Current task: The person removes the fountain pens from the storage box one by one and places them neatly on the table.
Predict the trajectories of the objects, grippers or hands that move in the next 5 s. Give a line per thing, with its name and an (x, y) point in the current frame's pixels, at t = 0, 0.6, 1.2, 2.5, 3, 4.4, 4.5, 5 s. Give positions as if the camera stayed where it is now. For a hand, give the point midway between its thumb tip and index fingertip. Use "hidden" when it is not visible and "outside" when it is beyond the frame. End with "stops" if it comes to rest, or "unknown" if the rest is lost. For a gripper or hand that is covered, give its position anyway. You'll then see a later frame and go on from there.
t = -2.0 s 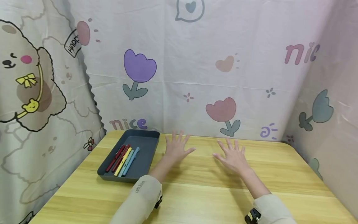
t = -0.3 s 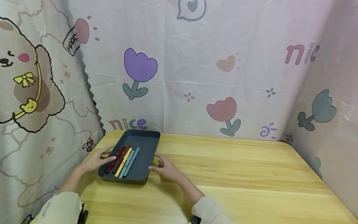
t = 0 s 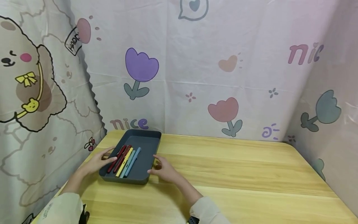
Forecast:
dark gray storage tray: (132, 156) (134, 156) (138, 157) (149, 159) (152, 159) (162, 159) stops
blue fountain pen: (133, 162) (135, 162) (140, 163) (151, 165) (153, 165) (163, 165) stops
pale green fountain pen: (128, 164) (130, 164) (135, 165) (145, 167) (149, 167) (159, 167) stops
left hand: (110, 153) (113, 154) (119, 156) (128, 157) (128, 156) (137, 159) stops
right hand: (146, 164) (148, 164) (154, 165) (166, 168) (169, 168) (180, 168) stops

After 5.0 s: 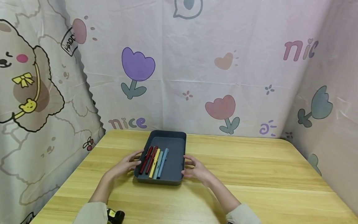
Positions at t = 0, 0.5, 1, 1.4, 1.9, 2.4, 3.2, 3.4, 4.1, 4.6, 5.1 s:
right hand: (179, 165) (181, 158) (163, 157) (159, 160) (158, 162) (157, 163) (155, 164) (155, 164) (156, 162) (157, 160) (158, 159)

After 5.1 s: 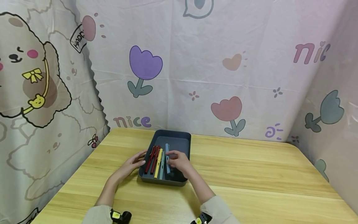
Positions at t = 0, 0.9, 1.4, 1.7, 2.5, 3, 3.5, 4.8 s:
blue fountain pen: (168, 159) (189, 154) (194, 155) (196, 157) (197, 163) (196, 166) stops
right hand: (163, 159) (185, 155) (190, 156) (193, 158) (193, 165) (192, 167) stops

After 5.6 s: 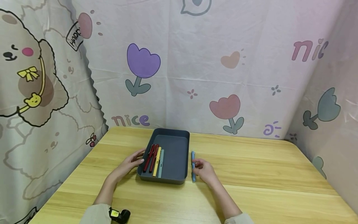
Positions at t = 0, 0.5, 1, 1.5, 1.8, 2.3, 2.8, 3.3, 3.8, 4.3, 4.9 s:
right hand: (189, 168) (190, 167) (190, 167) (190, 167) (190, 168) (190, 168) (191, 166) (185, 162) (173, 162) (159, 165) (155, 166)

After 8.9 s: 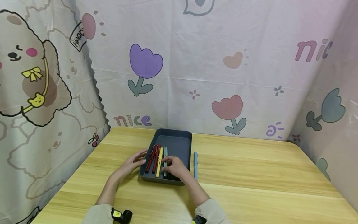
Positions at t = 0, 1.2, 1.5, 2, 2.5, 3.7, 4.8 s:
pale green fountain pen: (166, 161) (178, 158) (185, 157) (195, 158) (201, 160) (203, 165) (203, 166)
right hand: (157, 167) (171, 162) (178, 162) (188, 163) (194, 164) (198, 169) (199, 170)

